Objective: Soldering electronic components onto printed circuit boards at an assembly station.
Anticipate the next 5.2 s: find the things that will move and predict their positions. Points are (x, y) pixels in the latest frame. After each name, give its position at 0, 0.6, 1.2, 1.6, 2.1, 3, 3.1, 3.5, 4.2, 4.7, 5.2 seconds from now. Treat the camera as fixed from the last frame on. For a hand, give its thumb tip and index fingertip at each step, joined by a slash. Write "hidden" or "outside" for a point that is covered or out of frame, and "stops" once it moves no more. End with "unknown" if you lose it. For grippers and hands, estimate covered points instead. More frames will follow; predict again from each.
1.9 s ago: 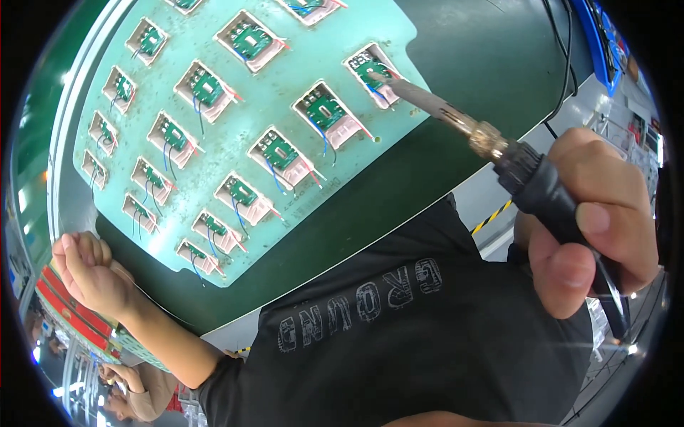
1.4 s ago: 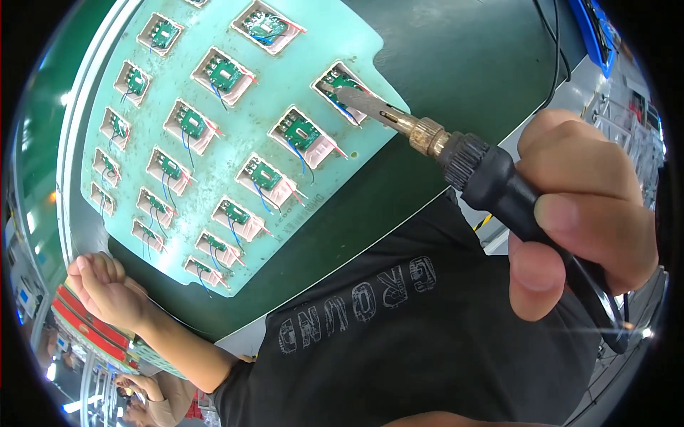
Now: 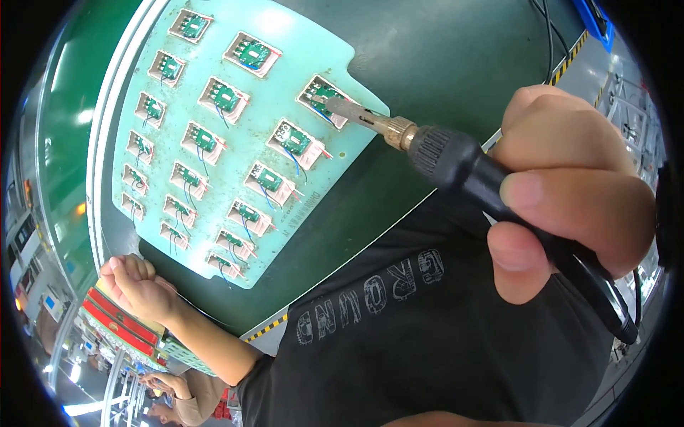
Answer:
black-handled soldering iron: (440, 154) (438, 145) (445, 152) (435, 149) (489, 150) hidden hidden hidden hidden hidden hidden
thin silver solder wire: hidden hidden (88, 224) (88, 224) (106, 230) hidden hidden hidden hidden hidden hidden
left hand: (112, 259)/(118, 263) (112, 259)/(120, 263) (112, 257)/(121, 262) (112, 257)/(120, 261) (113, 257)/(120, 260) (115, 267)/(119, 259) (115, 268)/(119, 259) (114, 272)/(119, 263) stops
right hand: (468, 261)/(524, 197) (464, 235)/(502, 181) (458, 223)/(489, 176) (450, 232)/(479, 181) (473, 204)/(503, 143) outside outside outside outside unknown

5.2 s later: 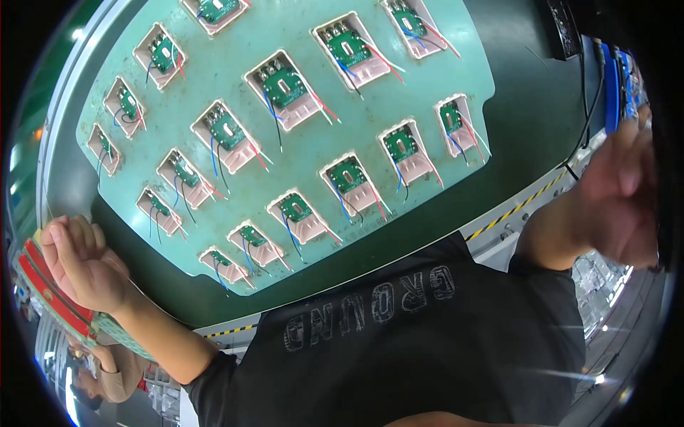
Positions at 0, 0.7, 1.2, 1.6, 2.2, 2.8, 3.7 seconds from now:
black-handled soldering iron: hidden (541, 250) (543, 241) (533, 267) (541, 249) (560, 254) (559, 221)

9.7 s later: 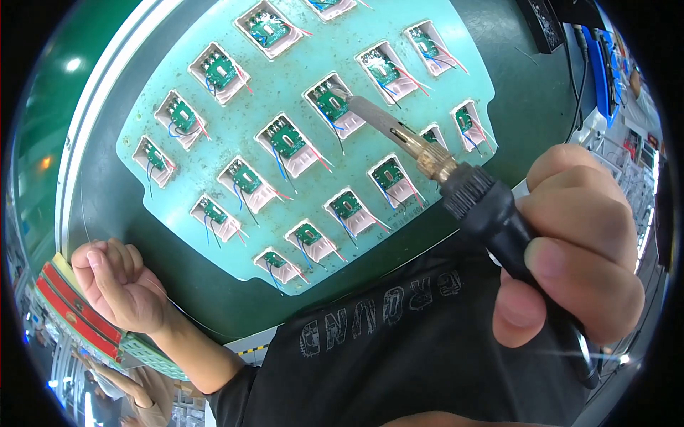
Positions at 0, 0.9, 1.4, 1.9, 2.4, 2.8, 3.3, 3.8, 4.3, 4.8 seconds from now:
black-handled soldering iron: (470, 192) hidden hidden (621, 93) (623, 124) (600, 119) (528, 176) (493, 165) (479, 182) (476, 195)
thin silver solder wire: hidden (72, 225) (83, 217) (85, 242) (115, 230) (144, 244) (167, 221) (202, 209) (201, 205) (206, 197)
right hand: (527, 323)/(534, 239) (586, 26)/outside unknown

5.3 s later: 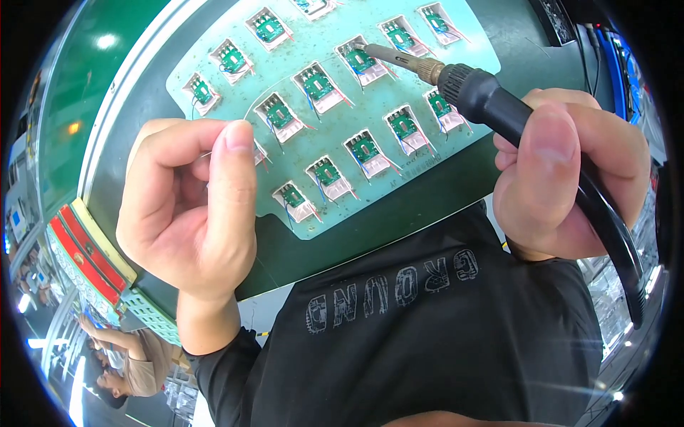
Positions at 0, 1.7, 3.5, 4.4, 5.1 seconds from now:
black-handled soldering iron: (462, 84) hidden hidden (475, 120) (461, 124)
thin silver solder wire: (252, 106) (257, 102) (260, 104) (158, 128) (149, 128)
left hand: (243, 133)/(228, 129) (244, 128)/(234, 123) (246, 132)/(236, 127) (150, 159)/(149, 155) (144, 163)/(148, 153)

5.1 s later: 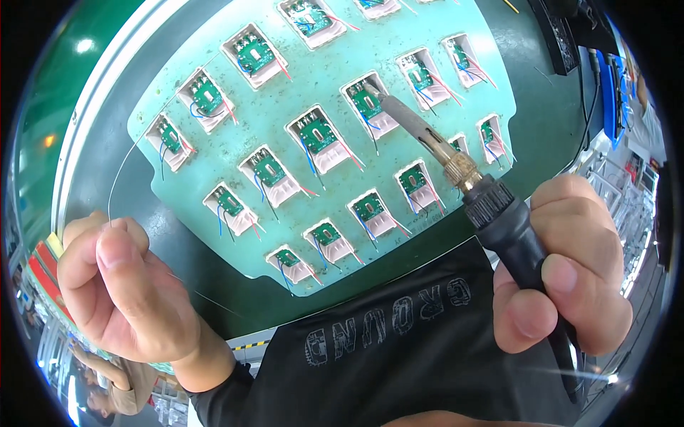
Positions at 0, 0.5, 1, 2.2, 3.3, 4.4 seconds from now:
black-handled soldering iron: (491, 205) (506, 219) hidden hidden hidden (598, 192)
thin silver solder wire: (111, 192) (118, 187) (63, 196) (50, 215) (58, 204) (120, 244)
left hand: (113, 240)/(115, 225) (115, 234)/(120, 223) (71, 250)/(80, 242) (50, 250)/(57, 241) (59, 234)/(65, 221) (60, 218)/(68, 197)
right hand: (519, 330)/(555, 268) (547, 357)/(579, 289) unknown

